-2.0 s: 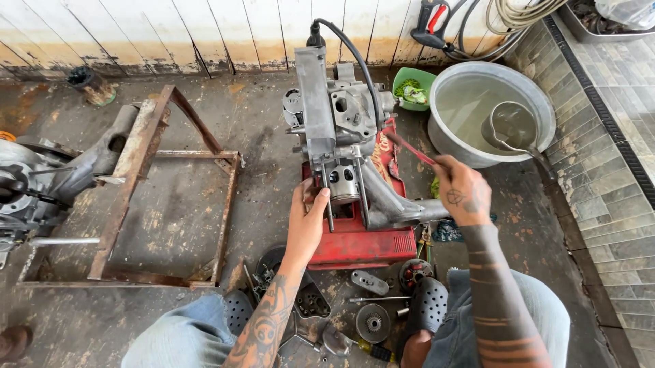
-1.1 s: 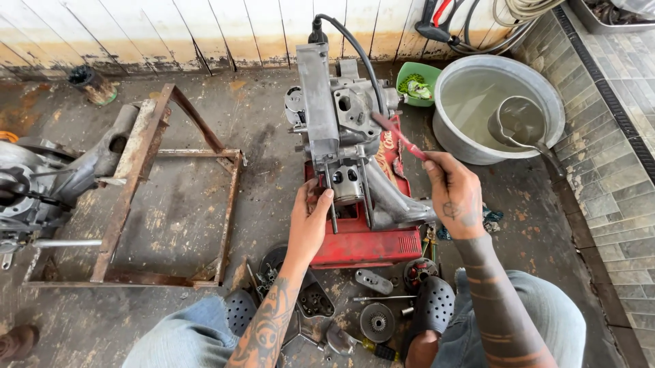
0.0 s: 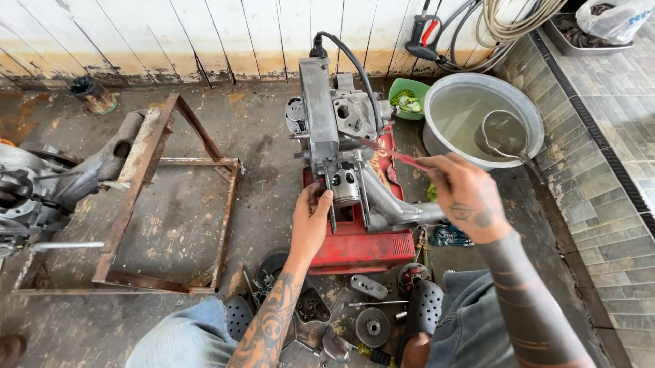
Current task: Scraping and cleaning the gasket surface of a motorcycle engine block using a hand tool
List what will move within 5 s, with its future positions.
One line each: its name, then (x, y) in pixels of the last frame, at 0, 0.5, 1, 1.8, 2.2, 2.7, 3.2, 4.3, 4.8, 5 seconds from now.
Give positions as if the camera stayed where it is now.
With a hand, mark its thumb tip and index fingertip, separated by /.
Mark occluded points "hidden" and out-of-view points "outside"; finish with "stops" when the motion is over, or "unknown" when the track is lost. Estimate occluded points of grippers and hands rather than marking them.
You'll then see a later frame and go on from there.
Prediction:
red toothbrush-style cleaning brush: (399, 156) (402, 172) (435, 159) (373, 183) (365, 190) (363, 182) (376, 166) (388, 206) (407, 199) (409, 217)
left hand: (330, 191)/(319, 185) (328, 191)/(320, 187) (325, 195)/(317, 187) (339, 197)/(332, 190) stops
right hand: (429, 172)/(417, 164) (431, 184)/(429, 176) (464, 172)/(463, 166) (396, 193)/(395, 187) (388, 190)/(383, 187) (391, 185)/(387, 181) (407, 174)/(405, 167) (403, 212)/(399, 213) (425, 206)/(426, 201) (430, 221)/(430, 214)

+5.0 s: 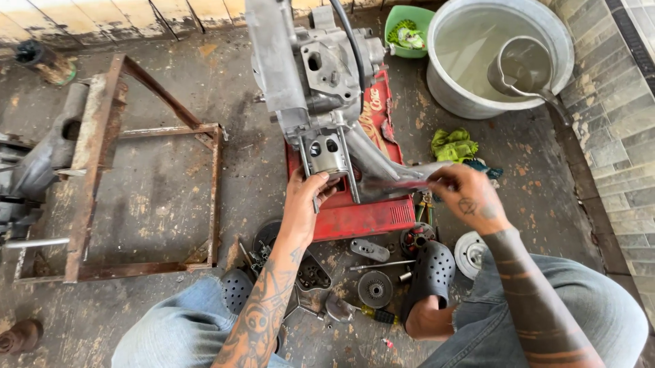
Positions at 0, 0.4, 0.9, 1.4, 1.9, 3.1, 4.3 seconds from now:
red toothbrush-style cleaning brush: (408, 185) (455, 172) (434, 188) (483, 173) (431, 180) (449, 180) (454, 185)
right hand: (431, 188)/(431, 180) (476, 182)/(475, 177) (456, 197)/(456, 191) (504, 189)/(504, 184) (457, 192)/(457, 190) (477, 186)/(477, 182) (477, 193)/(475, 188)

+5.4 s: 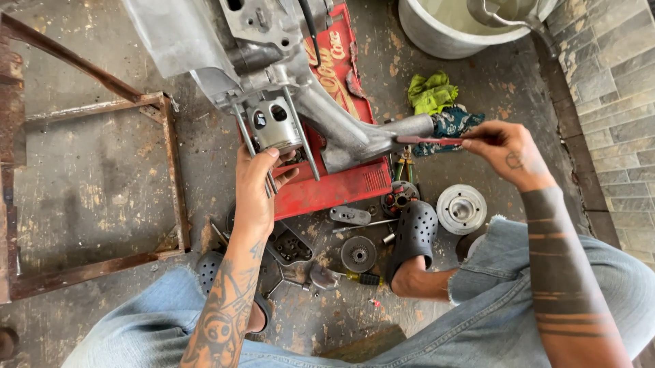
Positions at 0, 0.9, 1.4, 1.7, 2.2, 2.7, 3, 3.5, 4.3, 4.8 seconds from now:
red toothbrush-style cleaning brush: (438, 141) (394, 158) (404, 153) (376, 149) (365, 143) (365, 147) (366, 146) (380, 158) (404, 141) (397, 125)
left hand: (271, 156)/(268, 134) (278, 152)/(268, 138) (277, 154)/(266, 139) (275, 155)/(267, 139) (278, 155)/(264, 141) (280, 151)/(262, 141) (279, 151)/(261, 142) (268, 162)/(260, 147) (269, 166)/(262, 148) (274, 159)/(269, 150)
right hand: (466, 144)/(463, 139) (420, 158)/(421, 153) (430, 152)/(431, 143) (403, 155)/(403, 147) (394, 145)/(394, 142) (391, 149)/(390, 146) (393, 148)/(392, 147) (411, 155)/(409, 146) (433, 136)/(436, 129) (428, 129)/(428, 122)

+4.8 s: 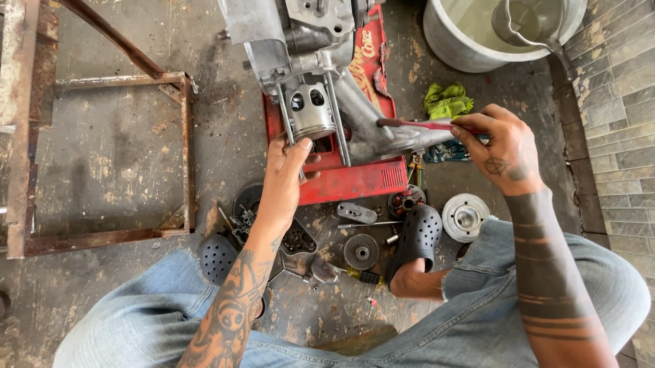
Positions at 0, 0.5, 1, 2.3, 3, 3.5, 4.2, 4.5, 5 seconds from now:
red toothbrush-style cleaning brush: (425, 125) (395, 135) (387, 143) (396, 163) (374, 149) (414, 154) (387, 150) (446, 163) (504, 148)
right hand: (454, 132)/(455, 125) (424, 142)/(424, 137) (412, 148)/(411, 148) (419, 186)/(431, 183) (391, 158)/(396, 162) (430, 162)/(434, 164) (412, 158)/(419, 162) (469, 167)/(477, 159) (529, 157)/(535, 154)

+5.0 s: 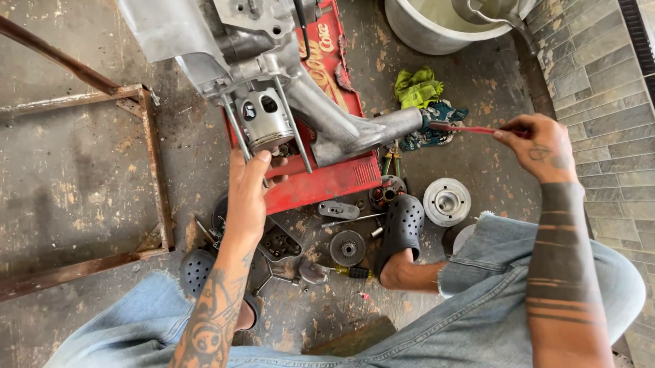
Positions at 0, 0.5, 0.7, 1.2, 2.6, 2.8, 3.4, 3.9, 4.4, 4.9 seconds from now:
red toothbrush-style cleaning brush: (473, 129) (452, 153) (410, 174) (385, 163) (391, 166) (393, 162) (397, 163) (383, 167) (389, 177) (390, 142)
left hand: (266, 157)/(263, 135) (244, 157)/(265, 145) (231, 162)/(266, 150) (245, 183)/(265, 177) (276, 195)/(272, 185) (278, 195)/(273, 185) (280, 196)/(275, 187) (283, 196)/(277, 187) (282, 195)/(275, 186) (267, 189)/(261, 181)
right hand: (498, 135)/(503, 131) (477, 156)/(479, 152) (437, 175)/(436, 173) (397, 177)/(402, 179) (410, 181)/(412, 183) (409, 178)/(413, 178) (414, 191)/(416, 172) (396, 184)/(397, 187) (407, 188)/(404, 193) (416, 160)/(417, 158)

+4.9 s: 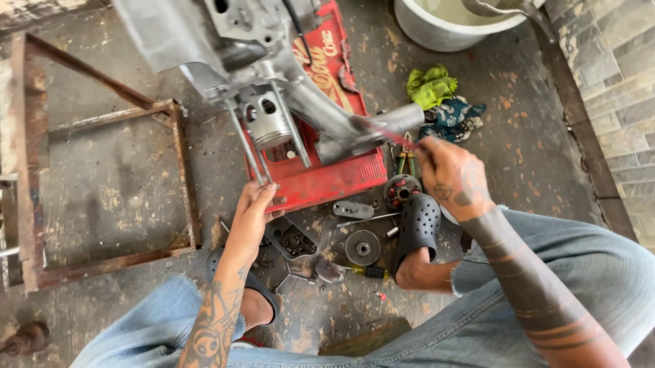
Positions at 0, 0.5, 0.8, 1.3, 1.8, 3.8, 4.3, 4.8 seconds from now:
red toothbrush-style cleaning brush: (392, 137) (362, 142) (367, 121) (377, 149) (352, 169) hidden hidden (510, 63)
left hand: (273, 185)/(270, 179) (275, 195)/(264, 185) (284, 223)/(276, 199) (281, 227)/(280, 204) (280, 225)/(283, 204) (289, 216)/(294, 196) stops
right hand: (418, 154)/(419, 152) (383, 157)/(386, 150) (386, 122)/(399, 111) (399, 164)/(404, 159) (371, 190)/(376, 185) unknown

